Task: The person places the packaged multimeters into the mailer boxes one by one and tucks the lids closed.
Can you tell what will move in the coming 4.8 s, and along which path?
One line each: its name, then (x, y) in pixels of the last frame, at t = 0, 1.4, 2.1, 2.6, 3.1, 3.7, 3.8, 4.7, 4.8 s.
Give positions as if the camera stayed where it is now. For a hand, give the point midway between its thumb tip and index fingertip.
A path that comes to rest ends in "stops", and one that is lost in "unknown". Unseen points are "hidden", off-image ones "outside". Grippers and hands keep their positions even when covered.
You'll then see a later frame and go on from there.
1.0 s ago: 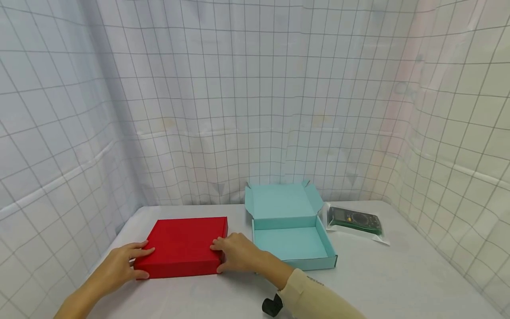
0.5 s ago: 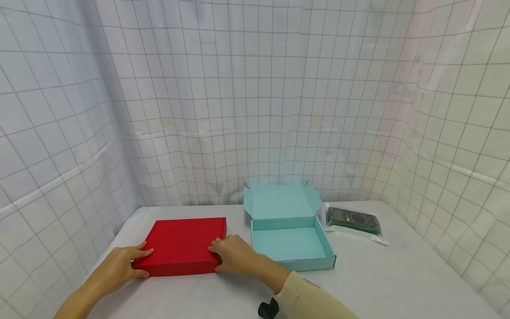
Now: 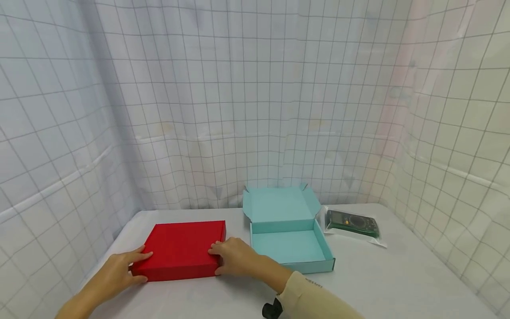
left hand: (142, 266) (178, 229) (211, 225) (232, 231) (245, 245) (246, 252) stops
right hand: (203, 263) (234, 235) (265, 222) (288, 215) (309, 209) (331, 215) (333, 216) (337, 225) (337, 225)

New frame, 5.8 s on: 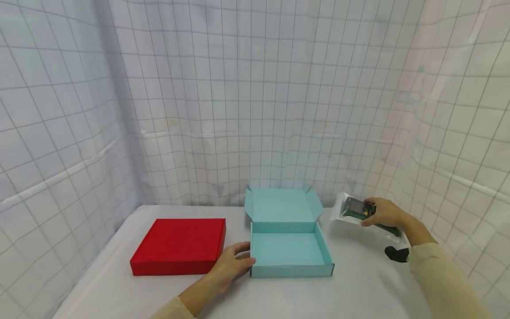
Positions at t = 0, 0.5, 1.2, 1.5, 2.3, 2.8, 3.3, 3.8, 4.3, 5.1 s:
green multimeter in a plastic bag: (367, 215) (358, 207) (311, 225) (303, 230) (296, 235) (292, 238) (287, 240) (286, 242) (288, 245) (291, 247)
right hand: (353, 212) (340, 205) (295, 221) (287, 227) (278, 233) (275, 237) (268, 239) (267, 241) (270, 244) (273, 246)

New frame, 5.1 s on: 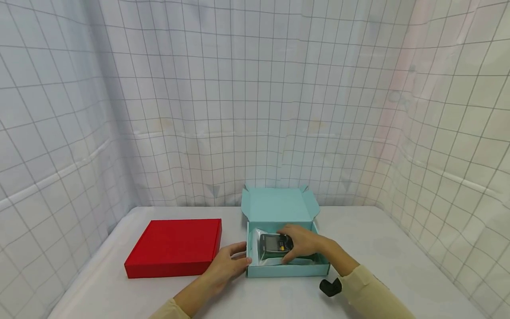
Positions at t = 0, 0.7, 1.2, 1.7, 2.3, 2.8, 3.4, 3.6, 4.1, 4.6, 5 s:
light blue mailer box: (283, 240) (283, 240) (283, 240) (283, 240) (283, 240) (283, 234) (282, 232) stops
left hand: (243, 251) (241, 243) (229, 217) (224, 204) (229, 201) (235, 204) (239, 202) stops
right hand: (270, 246) (273, 235) (285, 216) (296, 203) (303, 197) (306, 202) stops

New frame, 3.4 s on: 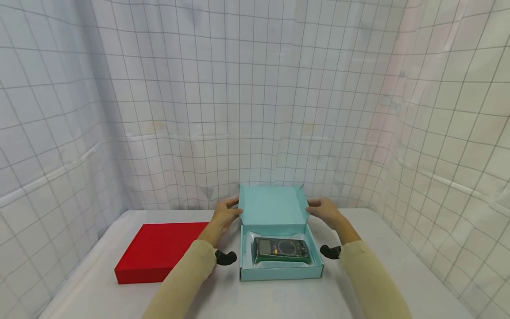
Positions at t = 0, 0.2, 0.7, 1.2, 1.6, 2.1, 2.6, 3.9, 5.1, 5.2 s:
left hand: (233, 205) (234, 204) (234, 204) (235, 204) (235, 204) (235, 204) (236, 206) (238, 219) (238, 225) (238, 226)
right hand: (296, 205) (297, 205) (297, 206) (298, 205) (297, 205) (298, 205) (300, 206) (301, 214) (302, 223) (303, 223)

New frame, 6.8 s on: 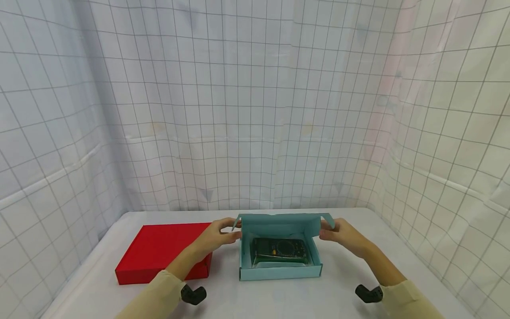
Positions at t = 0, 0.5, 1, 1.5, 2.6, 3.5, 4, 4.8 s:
light blue mailer box: (281, 245) (281, 249) (281, 249) (281, 249) (280, 251) (280, 253) stops
left hand: (234, 229) (234, 232) (234, 237) (233, 242) (234, 244) (236, 248) (236, 251) (230, 260)
right hand: (307, 230) (308, 235) (308, 238) (308, 242) (309, 243) (303, 246) (285, 255) (283, 258)

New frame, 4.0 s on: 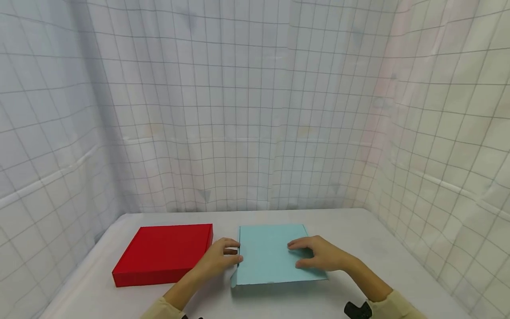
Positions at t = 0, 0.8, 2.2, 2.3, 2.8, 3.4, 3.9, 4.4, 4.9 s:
left hand: (234, 252) (228, 261) (230, 278) (230, 278) (232, 277) (238, 260) (246, 261) stops
right hand: (283, 255) (281, 258) (280, 261) (280, 262) (280, 261) (286, 253) (302, 254) (312, 266) (313, 273)

